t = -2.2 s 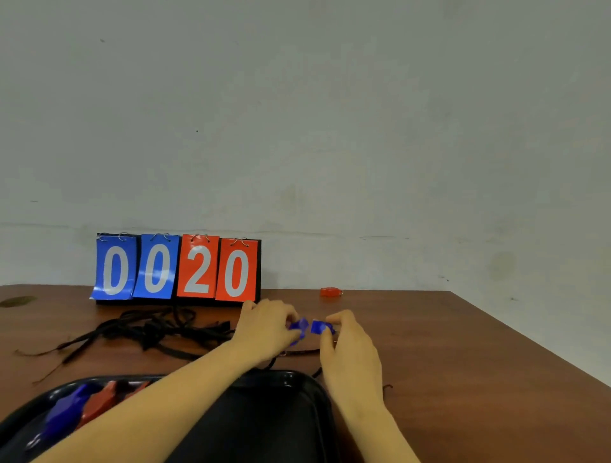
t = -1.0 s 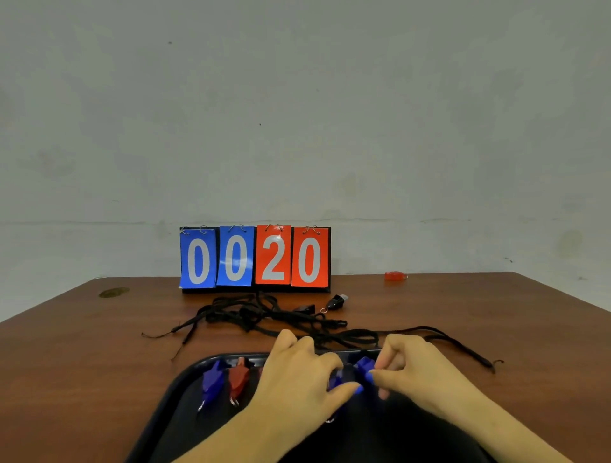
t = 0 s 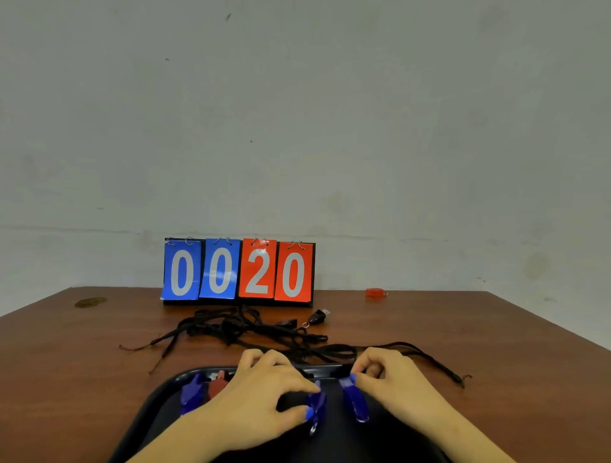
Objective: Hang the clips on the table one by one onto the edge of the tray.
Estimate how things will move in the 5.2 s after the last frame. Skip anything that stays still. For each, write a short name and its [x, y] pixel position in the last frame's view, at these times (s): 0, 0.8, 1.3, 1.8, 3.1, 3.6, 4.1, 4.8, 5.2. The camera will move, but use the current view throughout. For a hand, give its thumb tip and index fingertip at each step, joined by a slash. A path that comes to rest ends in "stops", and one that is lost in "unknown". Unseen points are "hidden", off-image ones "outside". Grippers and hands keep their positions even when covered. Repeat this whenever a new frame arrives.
blue whistle-shaped clip: [317, 404] [308, 392] [308, 392] [303, 388] [303, 388] [303, 388] [303, 388] hidden hidden
blue whistle-shaped clip: [355, 400] [345, 398] [337, 388] [333, 385] stops
black whistle-shaped clip: [286, 325] [286, 325] [286, 325] [286, 325] [291, 325] [316, 271] [299, 294] [370, 376] [368, 393]
black whistle-shaped clip: [318, 317] [318, 317] [318, 317] [318, 317] [315, 315] [329, 329] [329, 325] [392, 365] [395, 385]
left hand: [316, 400]/[330, 375] [303, 372]/[321, 349] [307, 386]/[322, 361] [264, 338]/[283, 304] [290, 324]/[289, 312] [324, 275]/[321, 258] [305, 295]/[304, 285] [390, 379]/[377, 371] [348, 382]/[372, 368]
right hand: [350, 374]/[347, 376] [338, 376]/[340, 374] [333, 385]/[332, 369] [327, 388]/[329, 373] [310, 317]/[318, 308] [341, 326]/[335, 313] [333, 322]/[340, 317] [379, 363]/[405, 374] [385, 385]/[414, 395]

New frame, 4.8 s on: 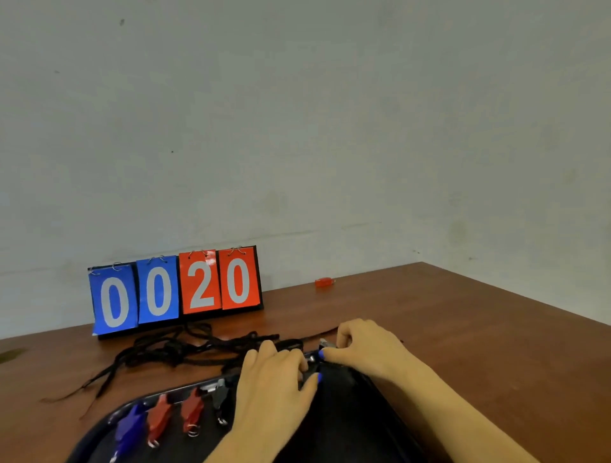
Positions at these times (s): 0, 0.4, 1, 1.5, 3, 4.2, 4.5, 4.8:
black whistle-shaped clip: [310, 363] [311, 378] [312, 371] [305, 375] [304, 378] stops
black whistle-shaped clip: [327, 347] [331, 365] [333, 373] [327, 371] [317, 369] stops
left hand: [326, 360]/[315, 356] [289, 373]/[310, 355] [309, 379]/[326, 356] [277, 354]/[282, 325] [299, 367]/[309, 352] [263, 369]/[271, 376] [244, 362]/[248, 365] [239, 363]/[239, 370]
right hand: [318, 348]/[342, 352] [326, 367]/[351, 370] [330, 359]/[325, 360] [320, 359]/[313, 359] [311, 365]/[307, 345] [338, 311]/[328, 299] [313, 288]/[312, 273] [324, 286]/[322, 278]

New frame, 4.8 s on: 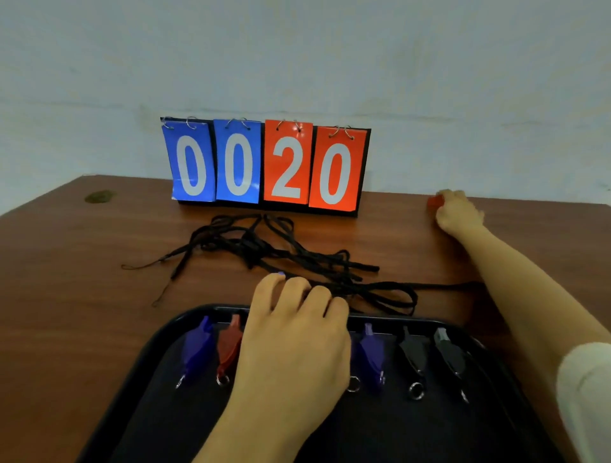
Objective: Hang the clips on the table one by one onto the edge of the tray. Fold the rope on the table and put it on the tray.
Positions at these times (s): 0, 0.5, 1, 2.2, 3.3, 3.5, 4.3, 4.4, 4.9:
red whistle-shaped clip: [434, 203] [462, 274] [483, 363] [475, 372] stops
black lanyard rope: [411, 287] [411, 287] [411, 287] [410, 281] [117, 284] [155, 291] [275, 354] [289, 362] [307, 377]
black lanyard rope: hidden hidden hidden [329, 322] [76, 321] outside outside outside outside
left hand: [337, 328]/[331, 322] [346, 315]/[351, 296] [184, 359]/[208, 329] [98, 362]/[117, 352] outside outside outside outside/[5, 404] outside/[38, 395]
right hand: [442, 209]/[441, 196] [450, 281]/[466, 271] [457, 366]/[493, 356] [579, 343]/[564, 347] outside outside [609, 434]/[587, 407] [595, 426]/[575, 407] [553, 425]/[540, 409]

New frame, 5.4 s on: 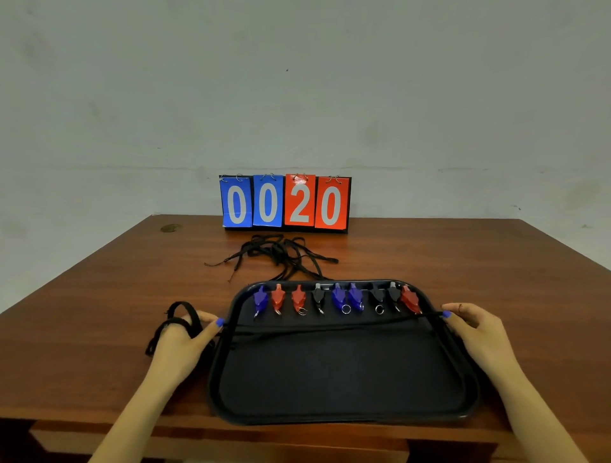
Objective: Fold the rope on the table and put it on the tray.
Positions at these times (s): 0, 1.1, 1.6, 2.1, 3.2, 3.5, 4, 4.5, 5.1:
black lanyard rope: [177, 320] hidden hidden [259, 387] [336, 327] [333, 329] [335, 328] [333, 332] [343, 329]
right hand: [446, 314]/[440, 308] [307, 309]/[292, 317] unknown

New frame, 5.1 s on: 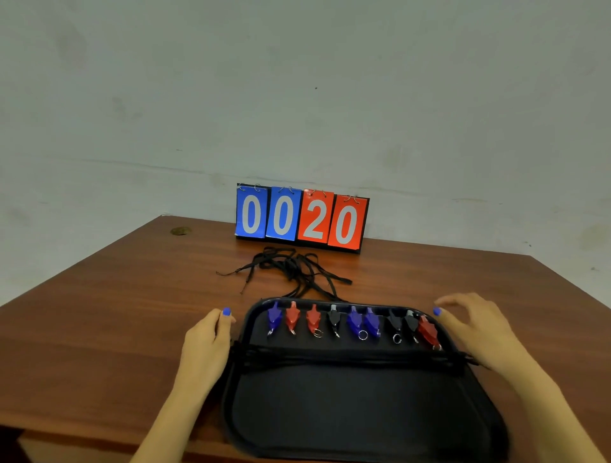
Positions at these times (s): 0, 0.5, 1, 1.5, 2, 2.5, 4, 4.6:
black lanyard rope: [288, 266] [288, 266] [288, 266] [281, 263] [260, 269] [226, 309] [349, 343] [348, 351]
left hand: [228, 309]/[238, 320] [211, 306]/[228, 319] [211, 305]/[227, 321] [213, 308]/[228, 320] [223, 314]/[227, 295] [217, 309]/[228, 307] [243, 319]/[243, 331] [245, 325]/[247, 327]
right hand: [434, 314]/[430, 308] [239, 277]/[261, 279] [236, 293]/[257, 290] [244, 293]/[257, 289] [184, 324]/[189, 333] [351, 289]/[356, 307] [496, 338]/[490, 352] [465, 342]/[464, 336]

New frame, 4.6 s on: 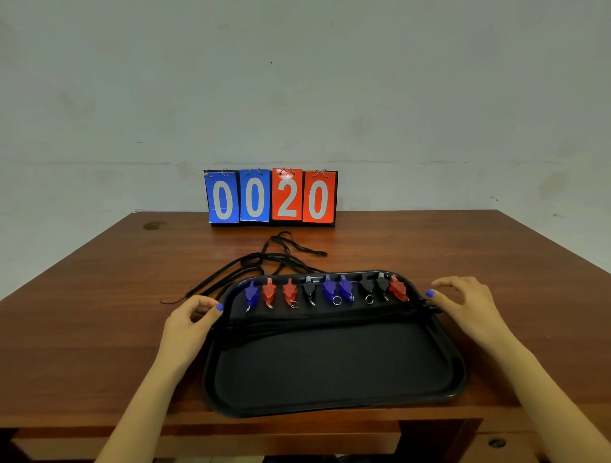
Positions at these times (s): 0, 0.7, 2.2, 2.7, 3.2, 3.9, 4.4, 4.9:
black lanyard rope: [248, 260] [248, 260] [224, 263] [196, 276] [134, 305] [276, 315] [323, 314] [321, 316]
left hand: [221, 306]/[223, 306] [234, 315]/[231, 313] [163, 301]/[167, 292] unknown
right hand: [429, 294]/[429, 289] [430, 301]/[425, 301] [179, 297]/[177, 284] [119, 302]/[119, 309] [149, 287]/[132, 303] [397, 284]/[390, 289] [430, 297]/[427, 295] [438, 302]/[432, 294]

